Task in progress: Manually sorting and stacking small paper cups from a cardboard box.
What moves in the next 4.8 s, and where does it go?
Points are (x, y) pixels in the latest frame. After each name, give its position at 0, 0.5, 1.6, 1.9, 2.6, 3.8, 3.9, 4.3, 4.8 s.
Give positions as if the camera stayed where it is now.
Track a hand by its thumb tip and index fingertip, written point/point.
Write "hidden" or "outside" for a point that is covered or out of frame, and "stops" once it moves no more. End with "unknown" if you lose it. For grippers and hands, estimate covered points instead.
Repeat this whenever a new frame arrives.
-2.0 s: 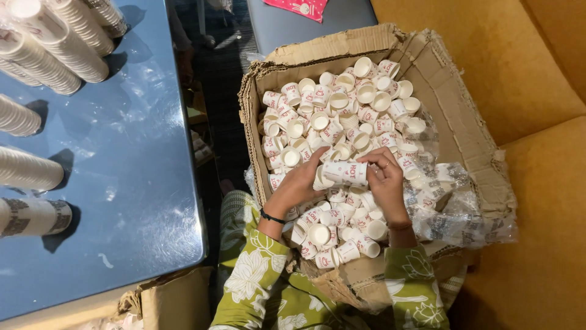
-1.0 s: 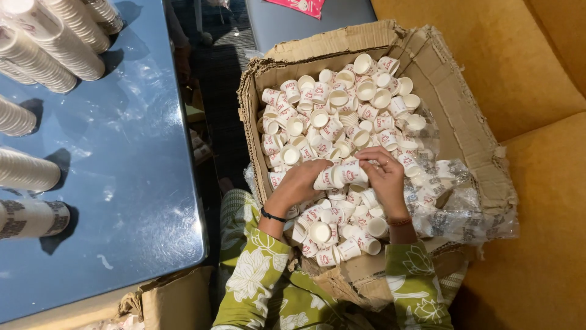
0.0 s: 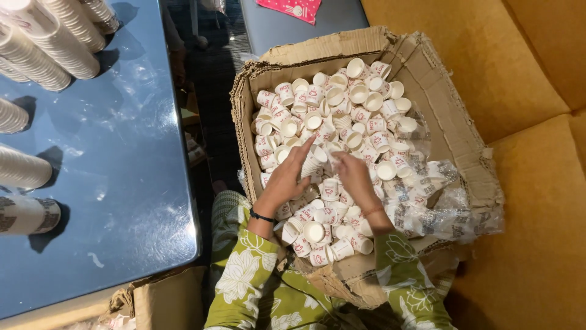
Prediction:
stack of nested paper cups: (313, 161) (313, 168) (316, 177) (324, 172) (327, 161) (328, 168) stops
left hand: (308, 181)/(310, 134) (307, 182)/(319, 146) (315, 195)/(318, 157) (314, 196)/(333, 151) (314, 183)/(322, 143) (317, 193)/(331, 152) (317, 194)/(334, 153) (319, 190)/(332, 153) (326, 186)/(333, 152)
right hand: (341, 163)/(335, 152) (329, 167)/(323, 160) (358, 163)/(356, 147) (343, 173)/(344, 154) (355, 161)/(349, 151) (343, 170)/(349, 173) (342, 171)/(347, 174) (349, 162)/(347, 169) (341, 170)/(338, 169)

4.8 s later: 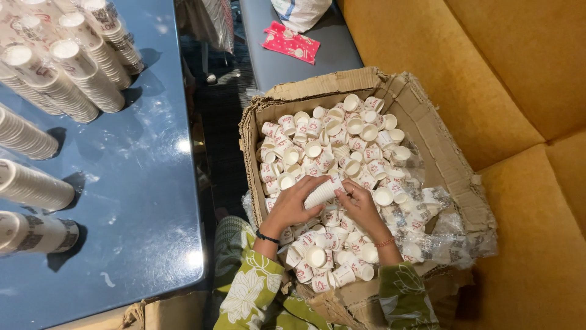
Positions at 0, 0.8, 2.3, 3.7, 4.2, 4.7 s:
left hand: (323, 208)/(328, 176) (322, 207)/(316, 178) (320, 206)/(314, 178) (322, 210)/(323, 170) stops
right hand: (336, 193)/(334, 192) (347, 187)/(349, 180) (333, 193)/(337, 188) (329, 201)/(328, 199) (338, 200)/(331, 187) (339, 191)/(336, 185)

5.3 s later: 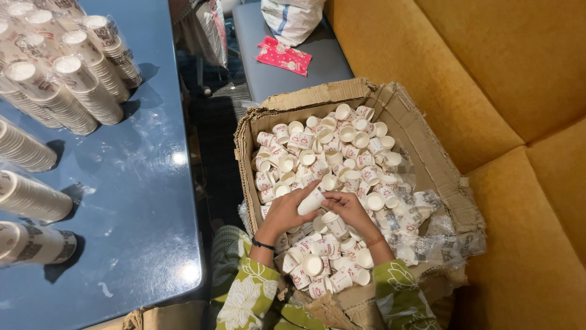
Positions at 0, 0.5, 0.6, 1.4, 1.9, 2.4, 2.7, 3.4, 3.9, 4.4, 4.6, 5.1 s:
stack of nested paper cups: (311, 202) (310, 200) (309, 198) (314, 199) (305, 198) (321, 213) (318, 207) (313, 203) stops
white paper cup with red print: hidden hidden hidden hidden hidden hidden hidden hidden (337, 204) (336, 194) (344, 178) hidden
left hand: (319, 215)/(319, 179) (317, 211)/(310, 183) (317, 209)/(308, 180) (317, 216)/(318, 179) (311, 210)/(305, 177) (317, 233)/(329, 195) (317, 225)/(327, 190) (312, 218)/(321, 183) (312, 218)/(321, 181) (311, 218)/(321, 187) (315, 218)/(322, 185) (318, 217)/(319, 178)
right hand: (325, 203)/(320, 196) (344, 185)/(347, 173) (340, 188)/(341, 177) (335, 193)/(330, 191) (343, 195)/(341, 193) (339, 202)/(335, 199) (355, 186)/(352, 181) (337, 219)/(349, 192) (335, 216)/(334, 203) (330, 203)/(332, 186) (342, 187)/(346, 176) (334, 195)/(326, 197)

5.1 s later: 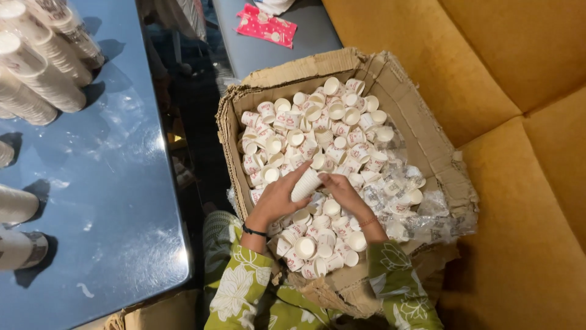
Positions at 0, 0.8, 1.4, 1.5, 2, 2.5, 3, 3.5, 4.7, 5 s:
stack of nested paper cups: (306, 184) (312, 194) (319, 191) (318, 191) (325, 188) (320, 199) (353, 255) (410, 238) (405, 239) (399, 238)
clear printed plastic sleeve: hidden (402, 175) (402, 175) (402, 175) (402, 175) (402, 175) (402, 175) (389, 180) (357, 135) (301, 212)
left hand: (308, 202)/(308, 161) (309, 209)/(318, 176) (313, 208)/(317, 177) (312, 209)/(316, 178) (315, 205)/(318, 170) (317, 210)/(325, 186) (348, 221)/(351, 204) (373, 200)/(375, 184) (347, 169)/(345, 161) (352, 198)/(354, 193)
right hand: (325, 177)/(317, 179) (356, 176)/(354, 170) (361, 175)/(356, 166) (364, 172)/(361, 163) (361, 172)/(358, 164) (339, 194)/(326, 182) (353, 247)/(339, 227) (429, 246)/(421, 224) (425, 250)/(417, 227) (422, 250)/(410, 230)

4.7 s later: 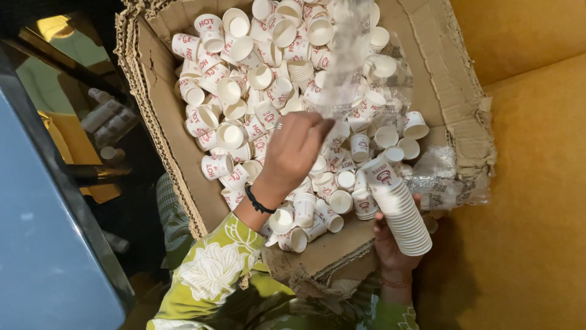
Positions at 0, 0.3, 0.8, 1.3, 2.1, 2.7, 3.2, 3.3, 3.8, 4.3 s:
stack of nested paper cups: (398, 207) (390, 206) (382, 206) (373, 216) (361, 196) (342, 178) (335, 186) (327, 182) (333, 211) (293, 224)
clear printed plastic sleeve: (346, 64) (270, 167) (301, 133) (330, 116) (350, 135) (337, 164) (334, 177) (326, 175) (335, 202) (296, 207)
left hand: (329, 130)/(326, 119) (335, 156)/(338, 149) (344, 165)/(354, 145) (346, 178)/(360, 166) (353, 201)/(353, 194) (369, 237)/(373, 233) (379, 264)/(381, 263) (376, 247)/(380, 243) (321, 205)/(315, 171) (291, 210)/(293, 186)
right hand: (421, 221)/(415, 194) (417, 222)/(405, 195) (412, 219)/(388, 183) (390, 204)/(374, 184) (380, 216)/(381, 202) (374, 210)/(384, 191) (387, 210)/(393, 194) (383, 212)/(392, 195) (376, 209)/(378, 198) (328, 231)/(332, 211)

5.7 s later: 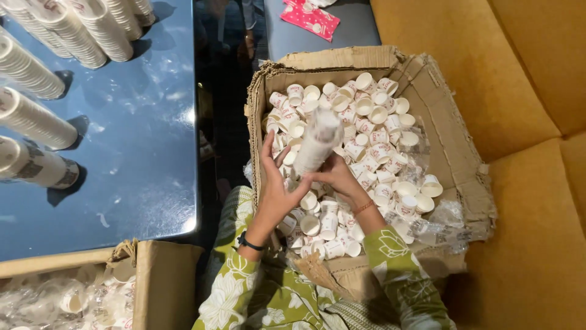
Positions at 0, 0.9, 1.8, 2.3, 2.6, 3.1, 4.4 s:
stack of nested paper cups: (317, 144) (78, 54) (91, 66) stops
clear printed plastic sleeve: (319, 139) (78, 54) (91, 66) stops
white paper cup with red print: hidden hidden hidden hidden hidden (351, 158) (349, 186)
left hand: (306, 175)/(273, 136) (115, 95)/(68, 79) (365, 267)/(388, 250) (335, 182)/(342, 152) (315, 190)/(313, 182) (328, 186)/(330, 157) (322, 202)/(334, 172)
right hand: (308, 176)/(308, 152) (310, 179)/(303, 158) (313, 189)/(309, 182) (354, 149)/(351, 143) (352, 137)/(356, 139) (357, 156)/(357, 148) (360, 186)/(354, 179)

